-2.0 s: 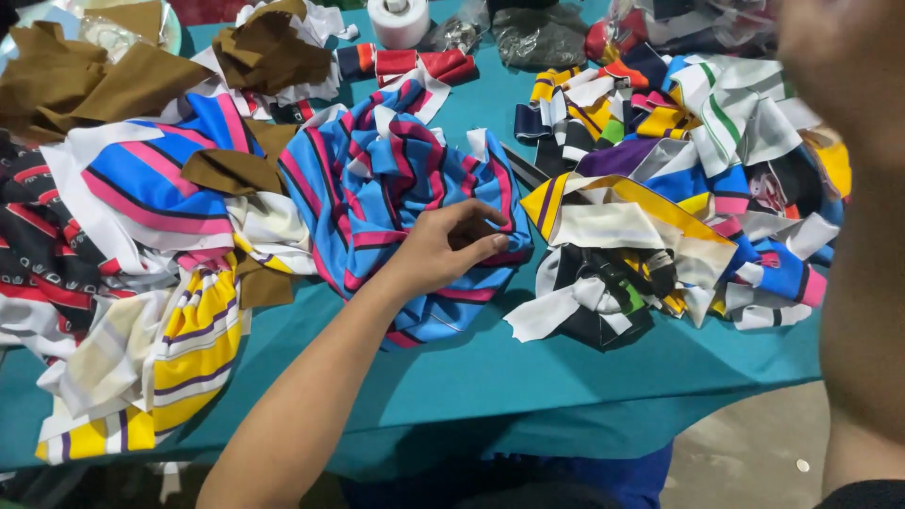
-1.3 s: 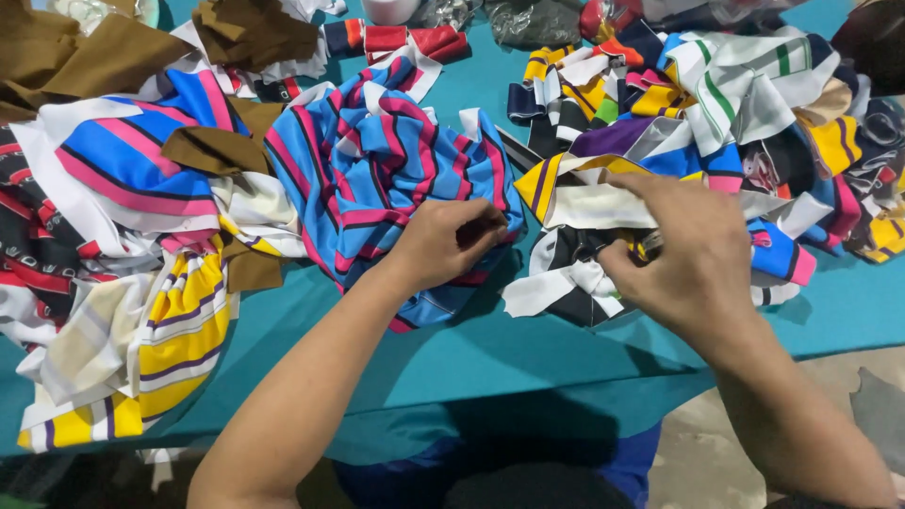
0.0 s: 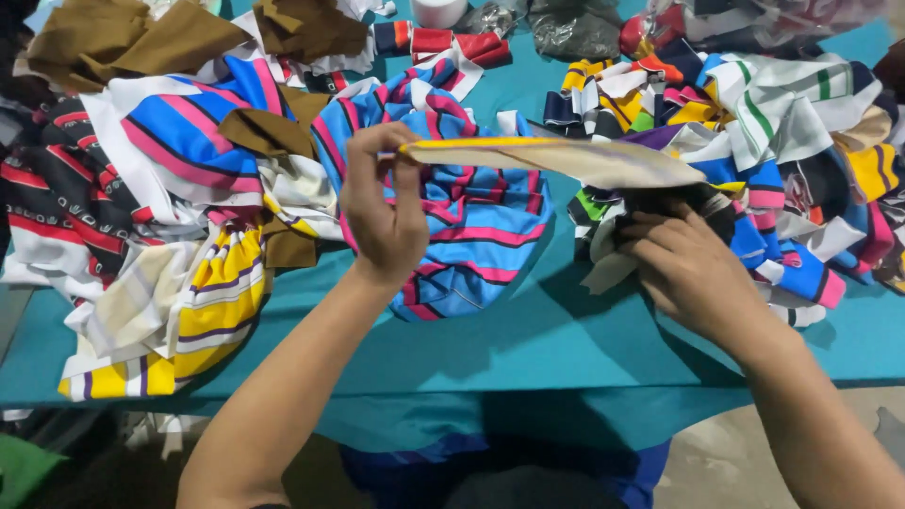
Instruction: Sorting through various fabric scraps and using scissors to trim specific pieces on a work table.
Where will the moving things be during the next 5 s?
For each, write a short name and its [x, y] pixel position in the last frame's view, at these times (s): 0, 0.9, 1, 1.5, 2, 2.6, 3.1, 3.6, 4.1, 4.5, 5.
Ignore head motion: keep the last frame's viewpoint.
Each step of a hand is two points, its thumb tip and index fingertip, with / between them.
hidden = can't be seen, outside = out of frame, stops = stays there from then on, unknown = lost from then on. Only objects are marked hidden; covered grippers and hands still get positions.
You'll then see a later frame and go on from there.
yellow fabric strip with purple stripes and white reverse: [566, 158] [473, 179] [471, 180] [500, 203] [496, 203] [505, 202] [500, 222] [494, 211] [495, 215] [510, 221] [522, 224]
left hand: [403, 147]/[407, 143] [329, 150]/[343, 134] [350, 149]/[365, 137] [471, 195]/[475, 183] [456, 183]/[454, 196] [502, 238]/[485, 256] [497, 227]/[506, 227] [493, 199]/[492, 176] [478, 211]/[505, 161] [510, 229]/[531, 191] [520, 232]/[539, 214]
right hand: [635, 279]/[629, 259] [515, 204]/[497, 187] [535, 193]/[515, 180] [507, 213]/[495, 228] [514, 212]/[504, 238] [572, 170]/[577, 118] [504, 230]/[483, 205] [505, 213]/[504, 209] [507, 213]/[509, 233] [512, 212]/[504, 230] [517, 226]/[501, 201]

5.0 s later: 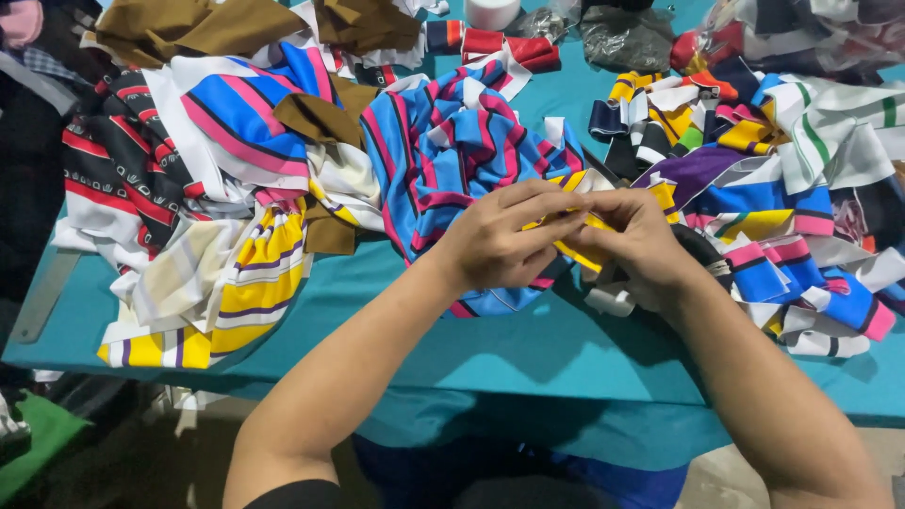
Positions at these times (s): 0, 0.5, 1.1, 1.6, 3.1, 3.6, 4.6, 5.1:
yellow fabric strip with purple stripes and white reverse: [577, 226] [541, 195] [519, 193] [562, 207] [574, 226] [572, 225] [554, 196] [552, 214]
left hand: [566, 235]/[589, 219] [498, 163]/[522, 141] [477, 151]/[500, 128] [545, 195]/[564, 180] [551, 203]/[567, 185] [561, 215]/[563, 194] [491, 152]/[501, 144] [531, 186]/[532, 178]
right hand: [565, 229]/[550, 203] [574, 222]/[559, 212] [544, 223]/[550, 203] [553, 214]/[551, 177] [548, 209]/[534, 210] [559, 193]/[546, 211] [600, 183]/[584, 183] [562, 204]/[550, 195]

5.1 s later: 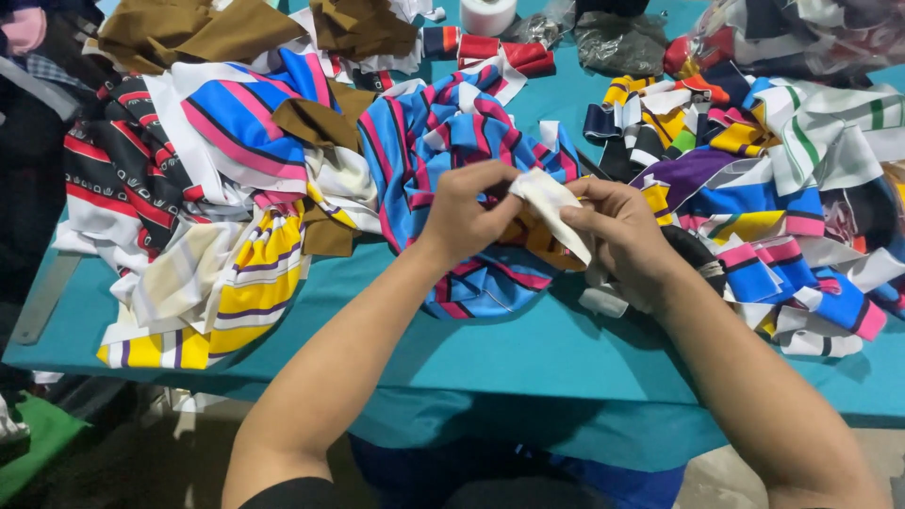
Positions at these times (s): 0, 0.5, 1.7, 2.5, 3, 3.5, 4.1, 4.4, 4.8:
yellow fabric strip with purple stripes and white reverse: [547, 215] [526, 155] [541, 183] [529, 188] [550, 201] [534, 184] [498, 180] stops
left hand: [526, 187]/[527, 180] [423, 125]/[429, 124] [499, 158]/[504, 162] [494, 144]/[487, 148] [551, 229]/[534, 232] [457, 145]/[459, 156] [546, 219]/[539, 223] [549, 223]/[531, 231] [556, 226]/[533, 237]
right hand: [557, 205]/[544, 196] [625, 170]/[615, 167] [589, 181]/[586, 171] [559, 224]/[558, 213] [564, 215]/[559, 220] [613, 229]/[594, 217] [600, 234]/[601, 193] [615, 191]/[587, 128] [606, 201]/[601, 143]

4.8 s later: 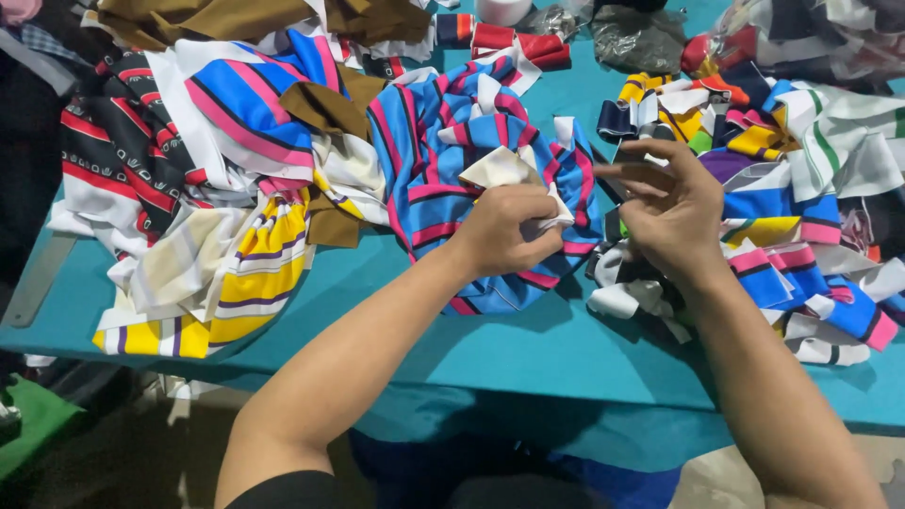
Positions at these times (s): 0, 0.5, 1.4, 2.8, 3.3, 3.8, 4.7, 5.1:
yellow fabric strip with purple stripes and white reverse: [512, 175] [532, 191] [559, 173] [556, 196] [550, 184] [548, 180] [548, 199] [572, 204]
left hand: [570, 225]/[545, 235] [565, 229]/[553, 238] [545, 175]/[536, 185] [554, 204]/[574, 187] [565, 191]/[568, 174] [574, 201]/[576, 196] [568, 206]/[581, 186] [565, 205]/[560, 207]
right hand: [622, 200]/[620, 141] [591, 216]/[564, 203] [615, 168]/[614, 165] [573, 201]/[570, 199] [571, 202]/[571, 205] [581, 186]/[573, 202] [579, 201]/[566, 226] [639, 164]/[602, 191]

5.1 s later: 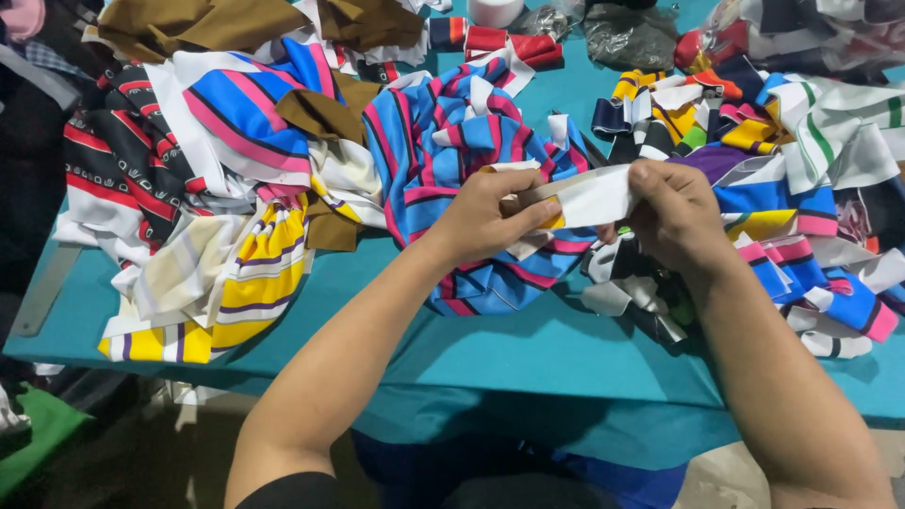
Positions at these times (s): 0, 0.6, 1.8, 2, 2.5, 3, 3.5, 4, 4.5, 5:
yellow fabric strip with purple stripes and white reverse: [566, 201] [567, 189] [619, 164] [605, 152] [539, 179] [559, 194] [579, 197] [572, 195] [561, 199] [553, 191]
left hand: [558, 202]/[554, 205] [526, 189]/[529, 165] [453, 133]/[466, 97] [435, 135]/[451, 88] [492, 156]/[501, 105] [500, 182]/[525, 154] [553, 208]/[579, 184] [531, 178]/[577, 161] [525, 181]/[560, 151] [513, 155]/[542, 139]
right hand: [631, 159]/[596, 187] [655, 147]/[637, 158] [807, 94]/[777, 119] [798, 94]/[764, 113] [589, 172]/[585, 155] [520, 208]/[526, 214] [557, 191]/[563, 211] [566, 180]/[584, 207] [555, 208]/[561, 198] [555, 209]/[557, 203]

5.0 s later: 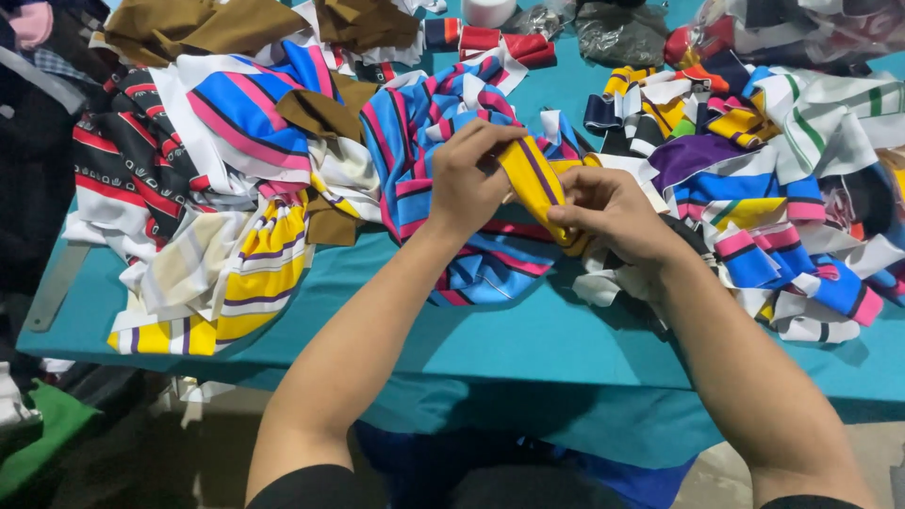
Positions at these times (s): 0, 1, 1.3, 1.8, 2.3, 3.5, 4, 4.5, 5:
yellow fabric strip with purple stripes and white reverse: [544, 188] [557, 186] [548, 186] [556, 187] [578, 197] [547, 188] [540, 166] [522, 177] [553, 205]
left hand: [506, 155]/[532, 138] [534, 180]/[562, 128] [517, 158]/[547, 134] [516, 216]/[551, 189] [548, 187]/[589, 161] [514, 158]/[544, 133] [508, 144]/[513, 82] [479, 128]/[477, 98] [542, 205]/[555, 188]
right hand: [547, 205]/[549, 200] [575, 177]/[571, 178] [555, 201]/[558, 191] [537, 223]/[532, 228] [561, 202]/[559, 199] [541, 203]/[538, 164] [573, 185]/[563, 185] [552, 209]/[551, 211] [548, 230]/[539, 226]

